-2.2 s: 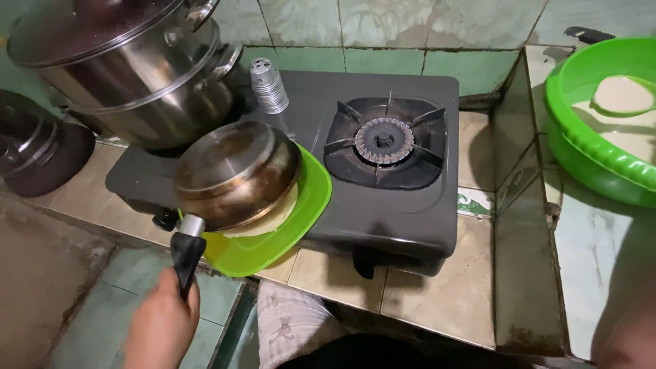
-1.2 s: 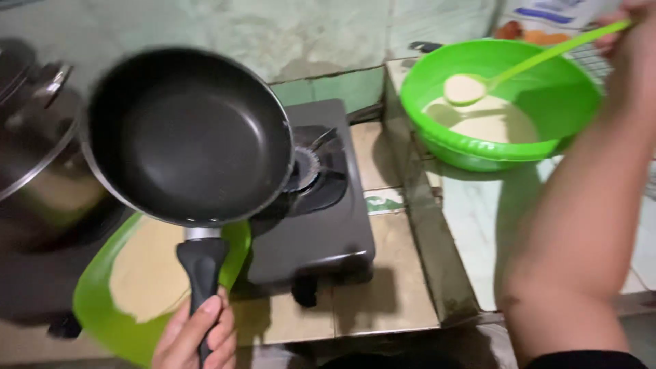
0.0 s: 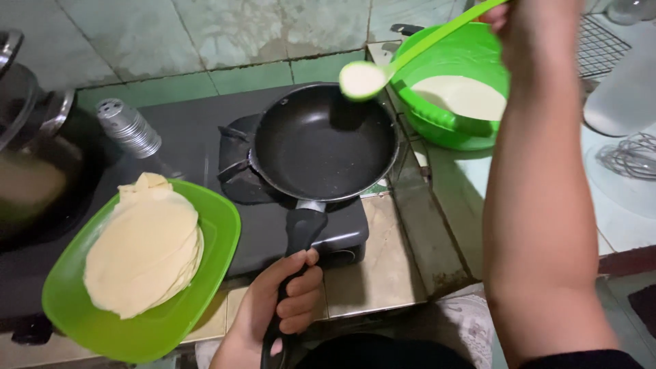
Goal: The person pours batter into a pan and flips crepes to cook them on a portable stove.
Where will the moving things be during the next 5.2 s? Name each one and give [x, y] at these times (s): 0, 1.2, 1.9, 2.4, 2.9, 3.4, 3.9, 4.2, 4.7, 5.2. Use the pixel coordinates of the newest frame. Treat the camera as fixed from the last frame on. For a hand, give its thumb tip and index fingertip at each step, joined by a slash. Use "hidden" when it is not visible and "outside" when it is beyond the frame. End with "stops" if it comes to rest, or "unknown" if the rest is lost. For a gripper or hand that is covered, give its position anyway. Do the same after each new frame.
small black frying pan: [325, 144] [307, 110] [294, 112] [284, 116] [289, 122] [281, 119] [275, 96] [278, 73] [268, 35] [263, 32]
green plastic ladle: [408, 56] [335, 55] [365, 67] [346, 53] [314, 47] [294, 46] outside outside outside outside
left hand: [299, 254]/[309, 262] [288, 246]/[286, 261] [265, 196]/[273, 210] [299, 190]/[307, 202] [315, 208]/[322, 214] [298, 209]/[305, 215] [279, 211]/[287, 215] [286, 206]/[293, 212] [286, 204]/[294, 210] [283, 209]/[281, 223]
right hand: outside [441, 16]/[422, 24] [428, 32]/[410, 41] [395, 44]/[376, 42] [369, 44]/[350, 41] [340, 42]/[326, 39] outside outside outside outside

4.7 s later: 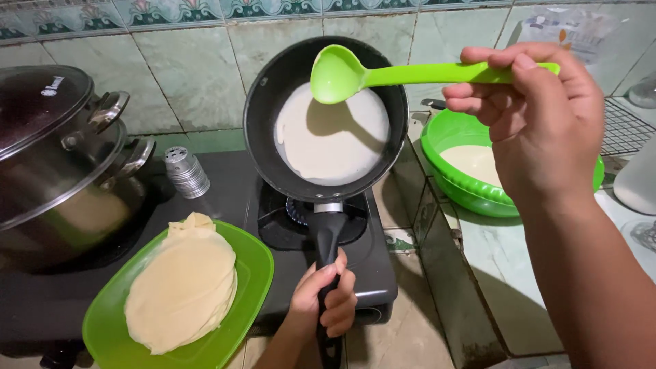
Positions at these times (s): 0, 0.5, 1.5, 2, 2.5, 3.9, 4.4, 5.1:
small black frying pan: [326, 121] [324, 120] [320, 187] [325, 188] [323, 187] [314, 182] stops
green plastic ladle: [400, 75] [402, 83] [535, 150] [557, 174] [584, 184] [452, 163] stops
thin cooked crepe: [181, 287] [181, 287] [181, 287] [181, 287] [181, 287] [181, 287] [181, 287] [202, 286]
left hand: [330, 265]/[335, 271] [329, 270]/[325, 283] [318, 276]/[324, 286] [321, 274]/[328, 280] [314, 265]/[324, 271] outside [102, 331]/[96, 318] [177, 247]/[174, 242]
right hand: [528, 62]/[503, 59] [531, 73]/[506, 72] [641, 163]/[629, 164] [638, 184]/[623, 180] outside/[654, 183] [523, 272]/[514, 269] outside [221, 240]/[226, 235]

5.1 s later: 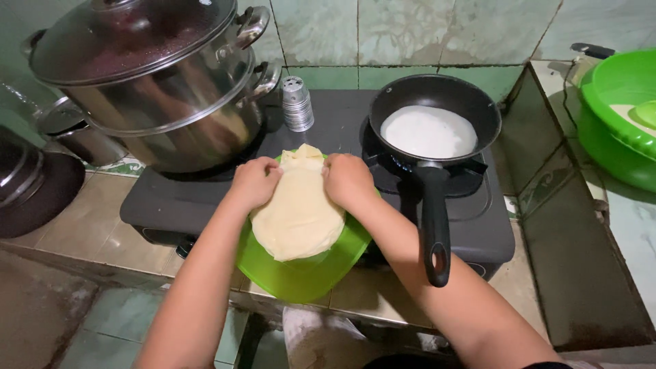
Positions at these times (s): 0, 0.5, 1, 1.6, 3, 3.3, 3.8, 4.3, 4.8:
thin cooked crepe: [297, 210] [298, 211] [298, 212] [296, 211] [297, 210] [296, 209] [292, 201] [278, 205] [249, 232]
left hand: [279, 170]/[275, 166] [281, 170]/[274, 169] [283, 170]/[275, 166] [288, 168]/[293, 154] [288, 164]/[287, 165] [281, 166]/[281, 166] [259, 163]/[265, 163] [232, 188]/[238, 185] [197, 201]/[204, 196]
right hand: [322, 170]/[326, 167] [321, 167]/[330, 163] [318, 157]/[325, 159] [308, 153]/[313, 155] [314, 169]/[320, 164] [317, 161]/[318, 161] [318, 165]/[315, 168] [308, 184]/[300, 183] [290, 201]/[276, 196]

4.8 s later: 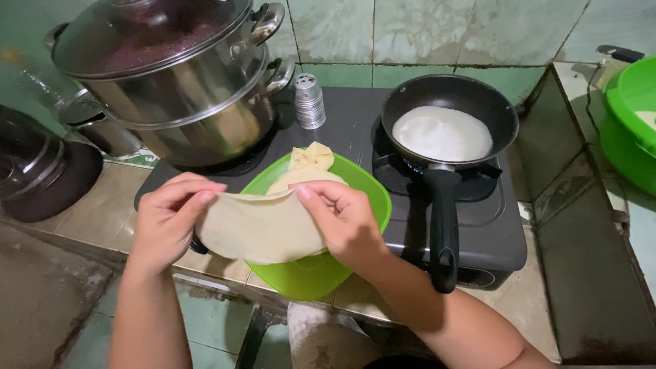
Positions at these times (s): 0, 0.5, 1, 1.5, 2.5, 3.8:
thin cooked crepe: [262, 225] [284, 216] [297, 207] [303, 209] stops
left hand: [213, 193]/[220, 188] [242, 176]/[252, 176] [273, 159]/[279, 160] [290, 169]/[287, 166] [285, 266]/[286, 266] [497, 289]/[496, 280]
right hand: [304, 196]/[291, 191] [320, 191]/[308, 189] [331, 172]/[326, 173] [339, 171]/[343, 160] [354, 319]/[360, 318] outside/[594, 367]

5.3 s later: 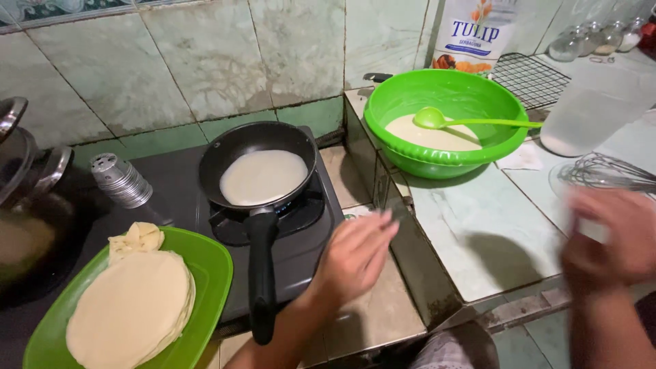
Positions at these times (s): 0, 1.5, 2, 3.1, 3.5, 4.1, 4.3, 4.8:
green plastic ladle: [463, 122] [463, 122] [463, 122] [463, 122] [463, 116] [466, 117] [468, 100] [477, 91]
left hand: [381, 242]/[390, 223] [394, 155]/[393, 123] [411, 168]/[414, 137] [397, 152]/[401, 134] [393, 152]/[389, 119] [391, 150]/[384, 115] [393, 151]/[385, 116] [400, 155]/[389, 121]
right hand: [542, 218]/[545, 216] [508, 106]/[504, 93] [517, 349]/[510, 342] outside [486, 103]/[500, 98] [513, 118]/[536, 114] [498, 90]/[510, 78] [489, 75]/[491, 70]

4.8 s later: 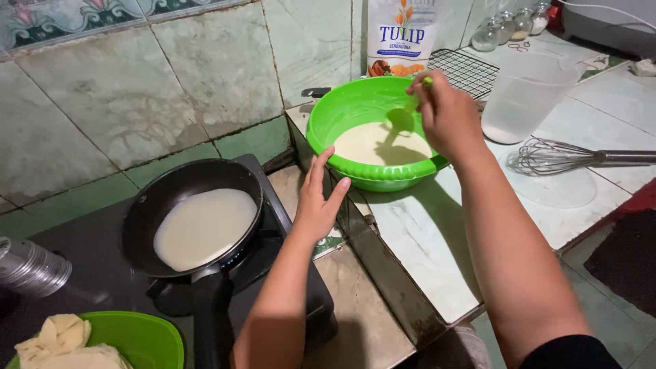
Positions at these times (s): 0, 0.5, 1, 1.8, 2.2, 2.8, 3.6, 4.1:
green plastic ladle: [410, 106] [382, 121] [417, 128] [378, 123] [423, 130] [394, 131] [393, 103] [375, 125]
left hand: [347, 181]/[330, 147] [356, 184]/[336, 148] [370, 192]/[361, 154] [354, 181]/[339, 159] [356, 182]/[338, 155] [354, 181]/[338, 161] stops
right hand: [418, 90]/[418, 84] [393, 114]/[391, 111] [425, 84]/[424, 85] [385, 119]/[385, 118] [424, 81]/[425, 102] [440, 86]/[427, 98] [439, 74]/[425, 87] [391, 113]/[386, 120]

